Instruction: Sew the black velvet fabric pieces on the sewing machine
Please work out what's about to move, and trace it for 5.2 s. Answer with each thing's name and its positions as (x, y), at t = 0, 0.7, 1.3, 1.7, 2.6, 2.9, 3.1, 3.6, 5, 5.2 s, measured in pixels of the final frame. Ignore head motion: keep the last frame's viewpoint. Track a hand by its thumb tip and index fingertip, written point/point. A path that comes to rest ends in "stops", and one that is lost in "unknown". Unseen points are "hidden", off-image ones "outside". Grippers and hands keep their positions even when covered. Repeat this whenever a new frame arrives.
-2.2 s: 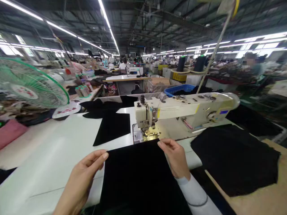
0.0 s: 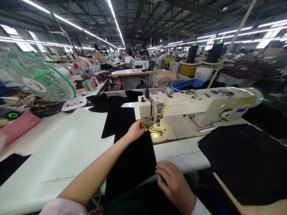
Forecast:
black velvet fabric piece: (130, 156) (130, 141) (129, 124) (128, 117) (116, 118) stops
black velvet fabric piece: (247, 161) (247, 161) (247, 161) (247, 161) (247, 161) (247, 161) (268, 159) (270, 162) (219, 170) (172, 146)
left hand: (146, 129)/(144, 127) (149, 164)/(156, 158) (146, 138)/(149, 136) (143, 125)/(144, 125) (145, 149)/(148, 151) (151, 160)/(156, 160) (160, 166)/(164, 160) (181, 174)/(187, 169) (188, 189)/(175, 149) (144, 123)/(139, 132)
right hand: (162, 175)/(155, 174) (158, 159)/(151, 157) (153, 138)/(149, 136) (193, 153)/(192, 150) unknown

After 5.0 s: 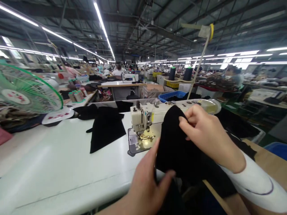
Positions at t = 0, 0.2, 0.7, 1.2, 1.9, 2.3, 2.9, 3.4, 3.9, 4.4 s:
black velvet fabric piece: (179, 146) (158, 142) (156, 200) (126, 192) (125, 172) (127, 172) (125, 181) (124, 181) (124, 181) (129, 177)
left hand: (170, 173)/(161, 146) (137, 128)/(133, 136) unknown
right hand: (181, 118)/(187, 121) (176, 112)/(181, 117) (224, 167)/(193, 164) (156, 171)/(161, 179) (143, 152)/(144, 153) (148, 147)/(148, 146) (156, 151)/(157, 148) stops

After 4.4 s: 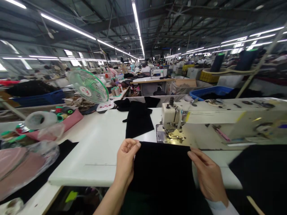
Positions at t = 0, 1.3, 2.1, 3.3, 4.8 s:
black velvet fabric piece: (161, 173) (158, 159) (160, 173) (156, 153) (147, 118)
left hand: (139, 144)/(134, 145) (146, 132)/(133, 133) (165, 137)/(161, 137) (174, 175)/(177, 176) (161, 127)/(159, 124)

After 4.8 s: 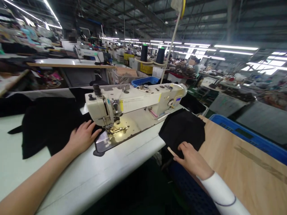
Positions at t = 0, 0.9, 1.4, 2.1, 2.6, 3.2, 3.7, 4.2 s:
black velvet fabric piece: (67, 125) (39, 145) stops
black velvet fabric piece: (183, 130) (184, 132) (178, 140) (159, 162) (144, 166) (229, 178) (239, 165) (146, 165)
left hand: (98, 129)/(96, 126) (163, 146)/(162, 133) (167, 150)/(162, 139) (148, 135)/(145, 129) (113, 127)/(117, 124) (166, 137)/(161, 122) (176, 135)/(173, 127) (132, 102)/(126, 109)
right hand: (176, 156)/(178, 153) (182, 147)/(184, 152) unknown

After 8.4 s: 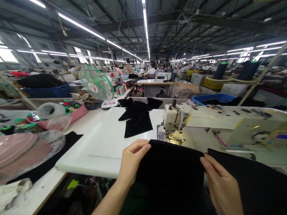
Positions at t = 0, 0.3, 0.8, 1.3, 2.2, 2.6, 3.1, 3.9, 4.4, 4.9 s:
black velvet fabric piece: (170, 176) (168, 178) (168, 177) (168, 174) (170, 169) (155, 163) (153, 168) (154, 155) (155, 152) (154, 151)
left hand: (150, 145)/(150, 146) (149, 146)/(149, 147) (149, 145)/(146, 147) (148, 144)/(140, 144) (149, 145)/(139, 146) (154, 129)/(145, 127) (166, 138)/(163, 138) (165, 133)/(163, 132) (156, 133)/(153, 128) (148, 138)/(143, 140)
right hand: (202, 161)/(202, 154) (198, 159)/(201, 155) (197, 159)/(199, 155) (198, 156)/(196, 154) (199, 152)/(202, 155) (185, 175)/(186, 168) (181, 187)/(174, 181) (180, 174)/(174, 173) (179, 170)/(175, 171) (180, 171)/(176, 170)

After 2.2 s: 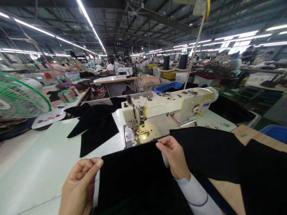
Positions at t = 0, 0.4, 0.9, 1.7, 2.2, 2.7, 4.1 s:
black velvet fabric piece: (132, 176) (113, 179) (121, 180) (122, 164) (122, 161) (119, 161) (117, 139)
left hand: (104, 162)/(92, 168) (106, 139)/(94, 141) (132, 140)/(129, 140) (132, 134)/(130, 133) (120, 138)/(117, 133) (109, 149)/(104, 154) (135, 151)/(138, 145)
right hand: (157, 143)/(161, 144) (150, 171)/(150, 163) (151, 183)/(144, 181) (148, 171)/(143, 173) (147, 167)/(144, 170) (148, 167)/(145, 169) (141, 146)/(137, 144)

